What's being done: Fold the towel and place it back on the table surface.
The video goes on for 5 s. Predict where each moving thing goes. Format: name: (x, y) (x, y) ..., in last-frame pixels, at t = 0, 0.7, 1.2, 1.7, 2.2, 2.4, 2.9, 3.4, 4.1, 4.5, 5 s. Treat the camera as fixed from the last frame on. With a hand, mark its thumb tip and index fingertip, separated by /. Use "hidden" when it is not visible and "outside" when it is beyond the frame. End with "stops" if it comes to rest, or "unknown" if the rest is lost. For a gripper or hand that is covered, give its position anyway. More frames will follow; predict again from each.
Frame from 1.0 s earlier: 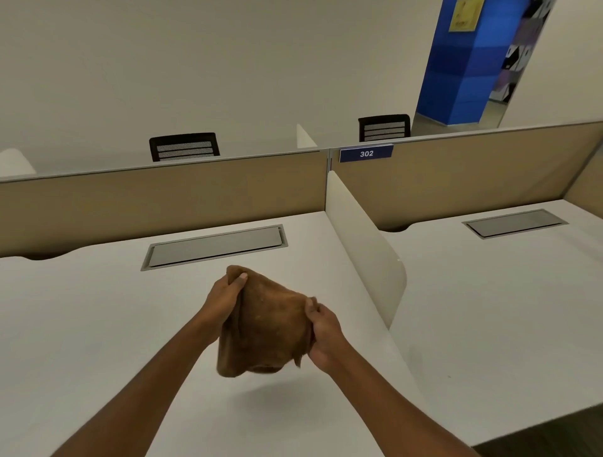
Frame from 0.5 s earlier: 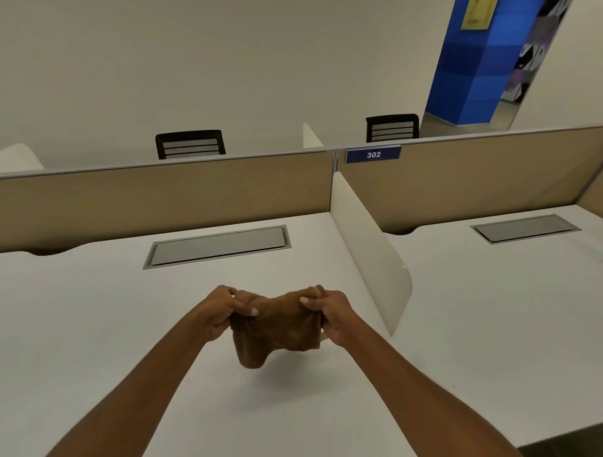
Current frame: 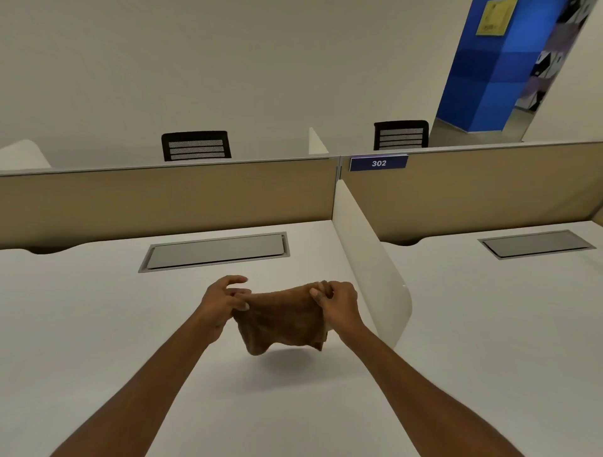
brown towel: (281, 318) (284, 298) (300, 258) (307, 289) (305, 292) (307, 294) (307, 291) (306, 289) (301, 300) (299, 299) (309, 290)
left hand: (245, 313)/(248, 283) (253, 284)/(252, 283) (272, 252)/(274, 247) (291, 310)/(286, 317) (295, 290)/(278, 274) (294, 296)/(278, 278) (286, 295)/(295, 289) (292, 293)/(297, 281) (271, 281)/(260, 275) (292, 288)/(272, 292) (303, 292)/(292, 276)
right hand: (312, 288)/(320, 297) (311, 297)/(317, 287) (332, 249)/(322, 242) (339, 324)/(336, 302) (321, 291)/(327, 279) (320, 301)/(329, 280) (323, 300)/(329, 276) (329, 308)/(331, 303) (316, 275)/(319, 269) (307, 293)/(312, 285) (306, 292)/(310, 281)

